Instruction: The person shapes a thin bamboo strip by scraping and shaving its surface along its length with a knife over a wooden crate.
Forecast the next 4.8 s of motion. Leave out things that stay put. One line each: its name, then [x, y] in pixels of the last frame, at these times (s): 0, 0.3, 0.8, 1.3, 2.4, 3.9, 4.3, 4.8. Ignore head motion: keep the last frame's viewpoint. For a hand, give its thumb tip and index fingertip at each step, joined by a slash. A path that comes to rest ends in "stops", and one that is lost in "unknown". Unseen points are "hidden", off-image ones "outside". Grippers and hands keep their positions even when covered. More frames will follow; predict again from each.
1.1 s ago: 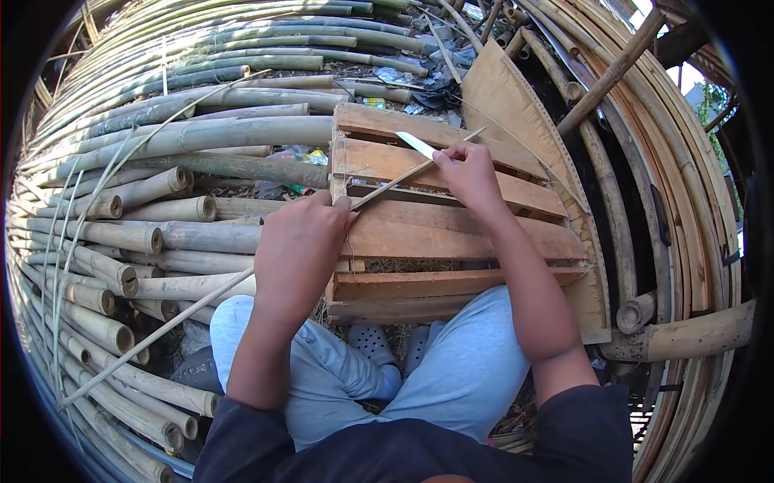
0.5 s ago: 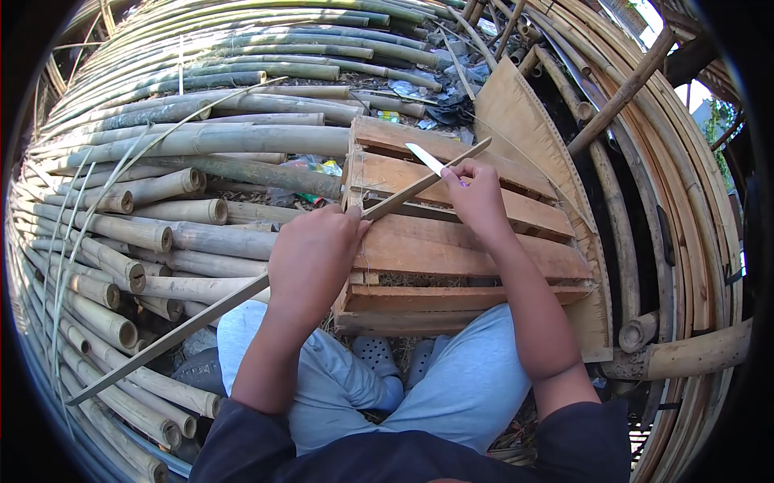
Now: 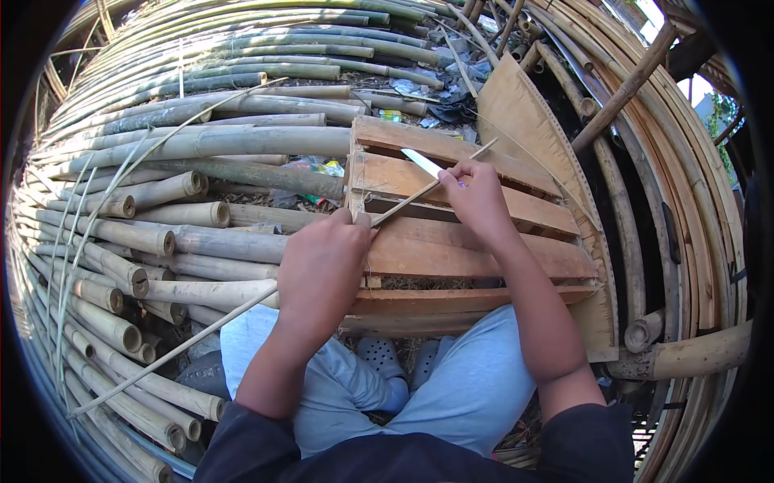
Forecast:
thin bamboo strip: [377, 221] [379, 223] [379, 222] [380, 221] [381, 218] [345, 225] [364, 216] [361, 220]
purple-handled knife: [433, 169] [438, 170] [436, 171] [446, 166] [415, 181] [452, 144] [448, 160] [443, 166]
left hand: [370, 233]/[356, 234] [373, 234]/[361, 231] [374, 232]/[360, 229] [375, 233]/[361, 232] [371, 234]/[357, 232] [332, 239]/[324, 239] [338, 236]/[349, 216] [334, 238]/[345, 220]
right hand: [449, 169]/[456, 178] [450, 172]/[457, 181] [446, 180]/[450, 187] [446, 178]/[451, 183] [433, 184]/[437, 190] [461, 160]/[465, 152] [458, 166]/[463, 171] [453, 171]/[458, 177]

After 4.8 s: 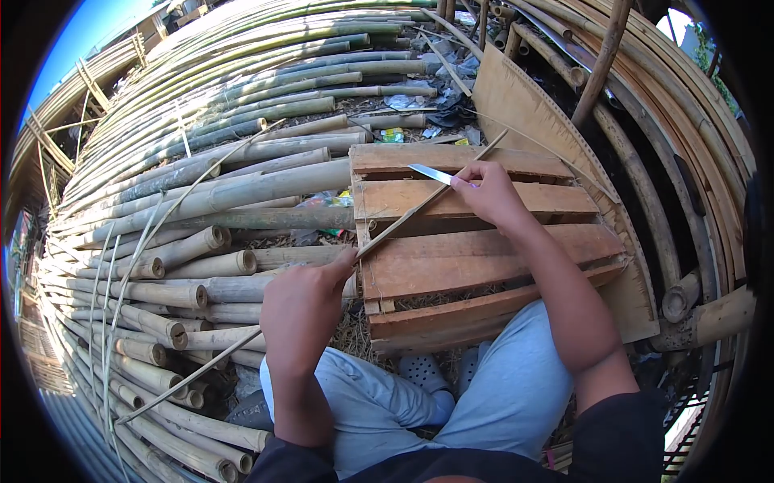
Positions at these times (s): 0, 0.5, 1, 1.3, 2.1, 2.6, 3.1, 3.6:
purple-handled knife: [441, 178] [448, 172] [435, 178] [441, 173] [453, 173] [465, 169] [459, 177] [429, 187]
right hand: [452, 180]/[459, 185] [451, 179]/[459, 184] [444, 180]/[452, 186] [443, 181]/[453, 187] [459, 177]/[468, 180] [466, 175]/[472, 182] [463, 180]/[472, 181] [447, 188]/[454, 190]

